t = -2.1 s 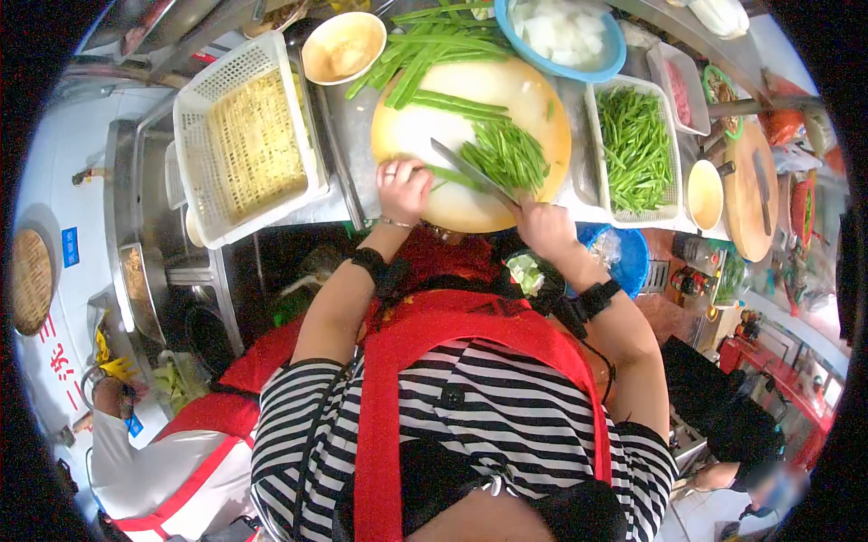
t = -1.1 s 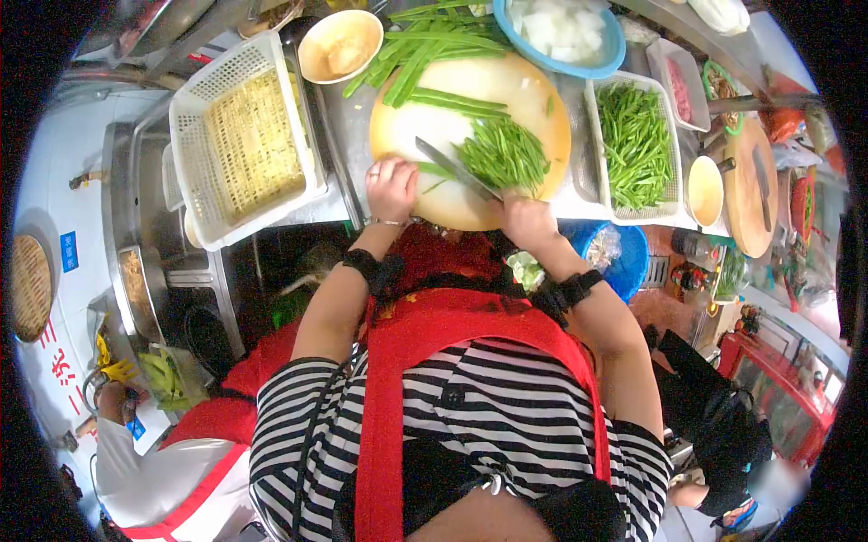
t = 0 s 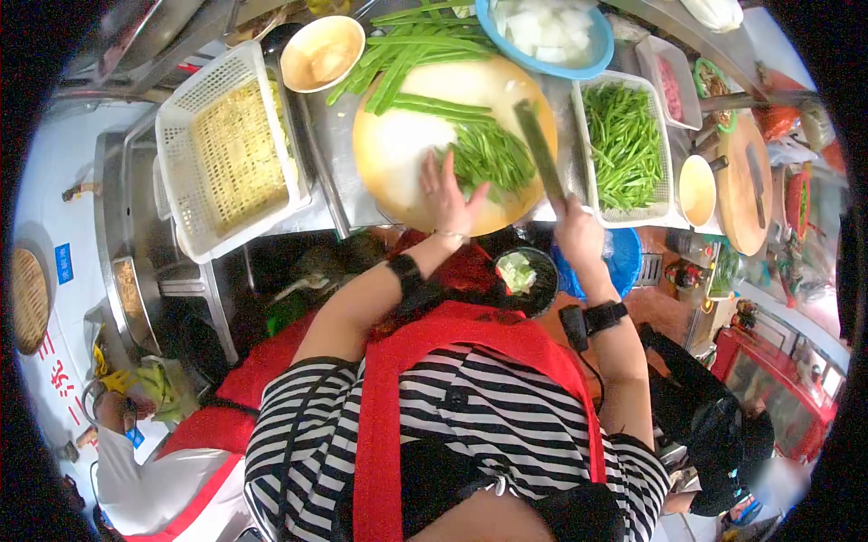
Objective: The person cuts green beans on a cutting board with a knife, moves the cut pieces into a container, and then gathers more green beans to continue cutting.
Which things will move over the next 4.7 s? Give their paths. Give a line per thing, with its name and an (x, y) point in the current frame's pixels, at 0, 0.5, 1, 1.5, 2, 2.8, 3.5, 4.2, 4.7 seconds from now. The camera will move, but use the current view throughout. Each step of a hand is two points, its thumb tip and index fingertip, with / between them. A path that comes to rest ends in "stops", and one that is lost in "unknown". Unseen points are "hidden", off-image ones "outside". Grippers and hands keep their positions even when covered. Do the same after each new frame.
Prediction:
kitchen knife: (538, 152) (517, 181) (665, 177) (487, 192) (495, 183) (507, 175) (502, 179) (500, 179) (479, 181)
pile of sliced green beans: (490, 157) (503, 130) (636, 136) hidden hidden hidden hidden hidden hidden
small bunch of green beans: hidden hidden hidden hidden hidden (440, 169) (449, 182) stops
heap of whole green beans: (407, 51) (407, 51) (407, 51) (417, 51) (432, 57) (421, 71) stops
left hand: (485, 183)/(451, 153) (514, 157)/(505, 128) (626, 143)/(615, 110) (446, 91)/(426, 57) (434, 60)/(410, 33) (425, 177)/(437, 158) (432, 189)/(439, 173) (438, 184)/(444, 169) (418, 182)/(428, 172)
right hand: (556, 204)/(566, 206) (515, 219)/(516, 213) (655, 221)/(662, 224) (532, 235)/(537, 232) (530, 233)/(535, 225) (532, 227)/(540, 216) (533, 229)/(540, 215) (544, 222)/(550, 213) (527, 215)/(538, 212)

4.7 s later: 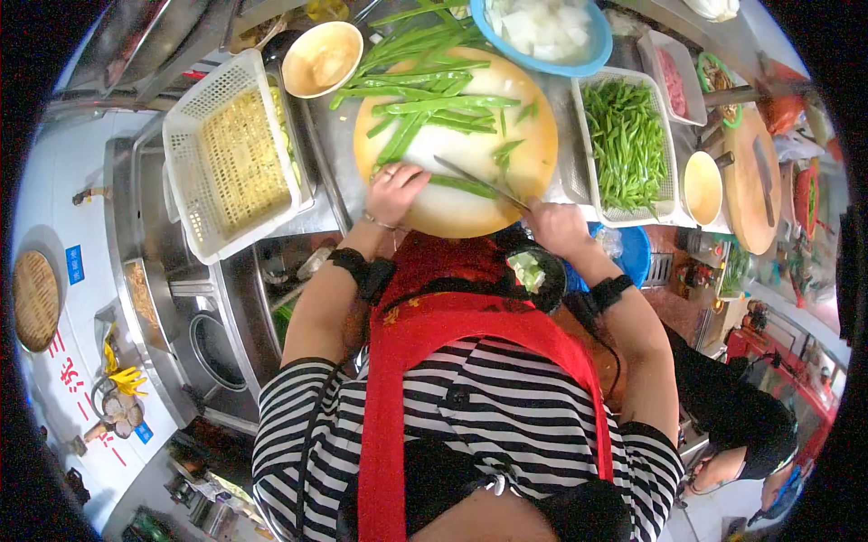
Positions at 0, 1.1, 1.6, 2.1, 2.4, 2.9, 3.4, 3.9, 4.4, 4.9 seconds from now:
kitchen knife: (479, 182) (469, 179) (460, 185) (459, 182) (453, 185) (446, 188) (443, 201) (480, 176) stops
small bunch of green beans: (450, 182) (447, 181) (441, 183) (439, 181) (433, 183) (426, 185) hidden hidden hidden hidden
pile of sliced green beans: (505, 157) (505, 157) (505, 157) (505, 157) (505, 157) (505, 157) (505, 157) (492, 172) stops
small bunch of green beans: (400, 140) (400, 140) (400, 140) (400, 140) (400, 140) (400, 140) (403, 132) (373, 131) (430, 195) (434, 196)
left hand: (418, 184)/(427, 173) (424, 188)/(429, 178) (414, 190)/(419, 183) (423, 185)/(422, 181) (416, 186)/(414, 183) (410, 195)/(408, 193) (405, 149)/(394, 126) (358, 175)/(357, 163) (407, 205)/(408, 182) (412, 200)/(411, 186)
right hand: (527, 214)/(538, 212) (515, 211)/(526, 210) (506, 216)/(515, 210) (517, 218)/(517, 211) (507, 214)/(509, 208) (495, 222)/(502, 218) (487, 233)/(495, 226) (517, 217)/(533, 216) stops

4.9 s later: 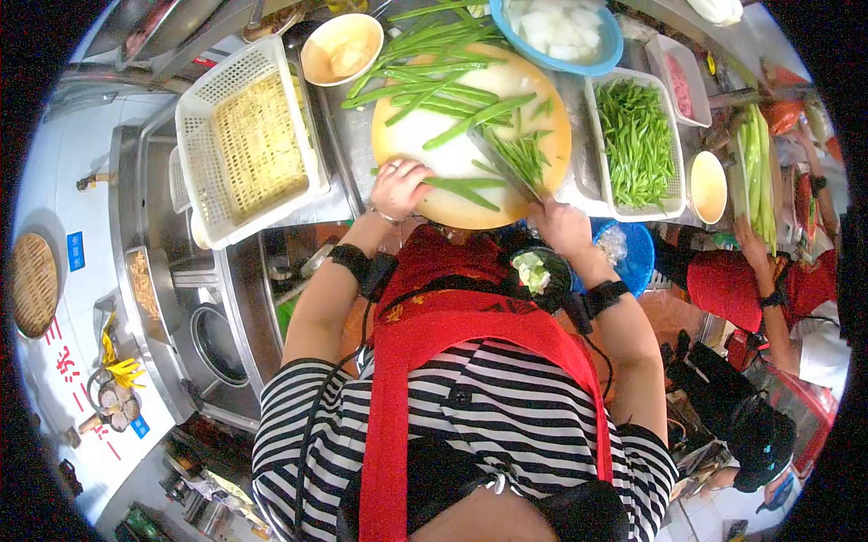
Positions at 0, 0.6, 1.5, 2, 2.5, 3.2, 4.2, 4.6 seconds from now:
kitchen knife: (503, 165) (495, 181) (486, 177) (479, 177) (471, 178) (498, 169) (476, 179) (476, 178)
small bunch of green beans: (452, 186) (449, 186) (445, 177) (450, 177) (437, 169) (456, 170) stops
left hand: (430, 189)/(429, 175) (429, 188)/(426, 177) (418, 178)/(418, 167) (422, 183)/(428, 174) (416, 179)/(418, 173) (426, 161)/(431, 150) (432, 173)/(429, 165) (430, 171)/(423, 164)
right hand: (533, 207)/(547, 208) (538, 217)/(550, 214) (532, 209)/(541, 205) (521, 209)/(533, 204) (514, 208)/(526, 203) (536, 217)/(549, 211) (520, 218)/(531, 215) (523, 213)/(529, 211)

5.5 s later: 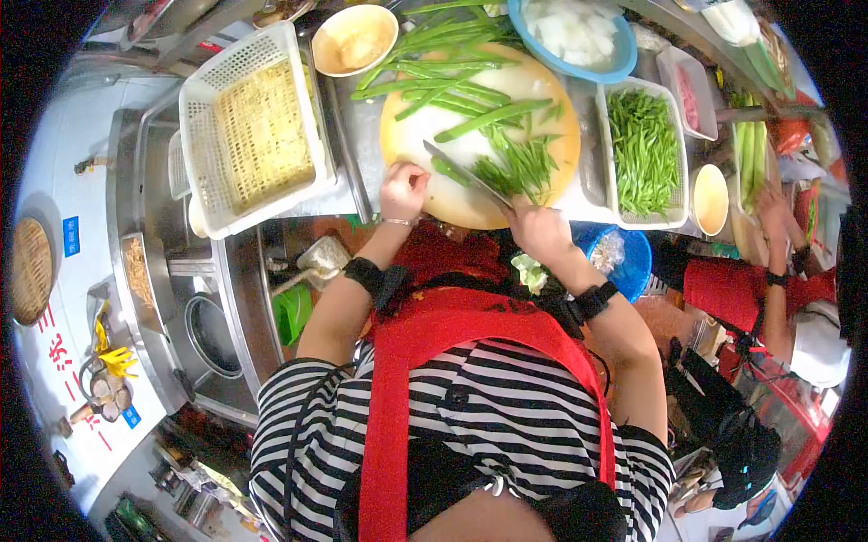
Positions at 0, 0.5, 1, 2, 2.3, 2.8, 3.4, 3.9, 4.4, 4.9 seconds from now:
kitchen knife: (467, 173) (461, 166) (499, 167) (656, 206) (680, 181) (481, 188) (523, 159) (521, 163) (500, 176) (496, 171)
pile of sliced green beans: (519, 167) (519, 167) (513, 160) (665, 154) hidden hidden hidden hidden hidden hidden
small bunch of green beans: hidden hidden hidden hidden (493, 108) (493, 109) (472, 159) (452, 168) (457, 169) (461, 167)
left hand: (427, 174)/(419, 172) (421, 181)/(414, 181) (465, 194)/(438, 163) (677, 169)/(678, 138) (577, 126)/(583, 104) (461, 116)/(466, 97) (432, 158)/(439, 145) (409, 167)/(424, 151) (413, 172)/(430, 161) (427, 167)/(442, 157)
right hand: (511, 214)/(519, 210) (494, 209)/(507, 211) (524, 211)/(535, 210) (640, 225)/(640, 223) (667, 232)/(673, 235) (531, 234)/(530, 222) (546, 211)/(552, 205) (550, 212)/(559, 208) (540, 215)/(549, 216) (539, 211)/(548, 209)

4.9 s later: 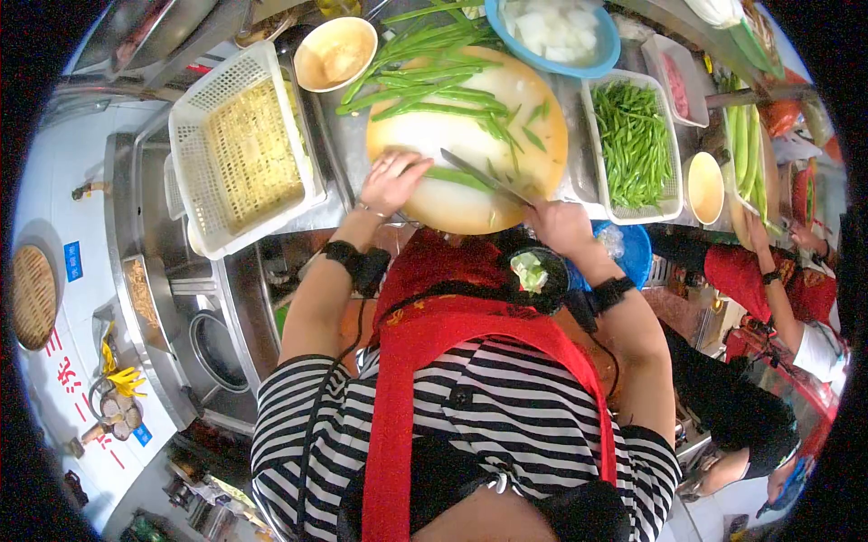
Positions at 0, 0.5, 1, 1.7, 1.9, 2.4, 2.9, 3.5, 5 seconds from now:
kitchen knife: (483, 176) (476, 176) (475, 171) (471, 170) (469, 170) (459, 169) (448, 174) (453, 173) (494, 172)
small bunch of green beans: (448, 175) (444, 172) (452, 171) (447, 168) (450, 169) (443, 168) (425, 172) hidden hidden
small bunch of green beans: hidden hidden hidden hidden hidden hidden (413, 108) (418, 107) (446, 192)
pile of sliced green beans: hidden hidden (487, 167) (487, 167) (487, 167) (487, 167) (487, 167) (487, 167) (503, 146)
left hand: (414, 177)/(429, 165) (409, 176)/(419, 166) (423, 177)/(434, 166) (423, 178)/(428, 172) (428, 177)/(433, 172) (428, 178)/(431, 172) (412, 180)/(409, 176) (392, 122)/(390, 108) (404, 196)/(414, 183)
right hand: (528, 213)/(538, 210) (523, 210)/(531, 203) (520, 203)/(528, 196) (512, 203)/(525, 194) (509, 203)/(522, 194) (503, 203)/(515, 201) (492, 206)/(503, 201) (499, 206)/(510, 201) (531, 210)/(545, 213)

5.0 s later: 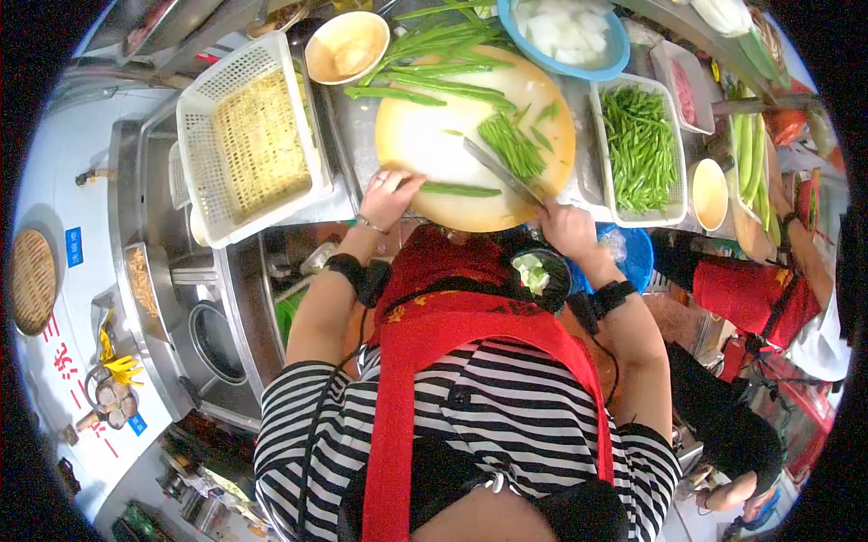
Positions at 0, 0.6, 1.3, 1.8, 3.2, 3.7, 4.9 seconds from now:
kitchen knife: (502, 171) (490, 179) (480, 179) (481, 171) (468, 171) (463, 167) (517, 150)
small bunch of green beans: (453, 188) (457, 187) (452, 179) (460, 178) (456, 174) (454, 170) hidden
pile of sliced green beans: (511, 145) (509, 148) (509, 148) (509, 148) (509, 148) (509, 148) (494, 160)
left hand: (410, 191)/(421, 179) (416, 193)/(432, 179) (414, 185)/(419, 177) (430, 180)/(435, 173) (440, 179)/(440, 175) (441, 176)/(439, 173) (452, 182)/(429, 160)
right hand: (537, 209)/(551, 213) (535, 215)/(547, 214) (529, 209)/(539, 202) (524, 203)/(536, 199) (509, 208)/(524, 207) (504, 203)/(516, 200) (539, 195)/(548, 192)

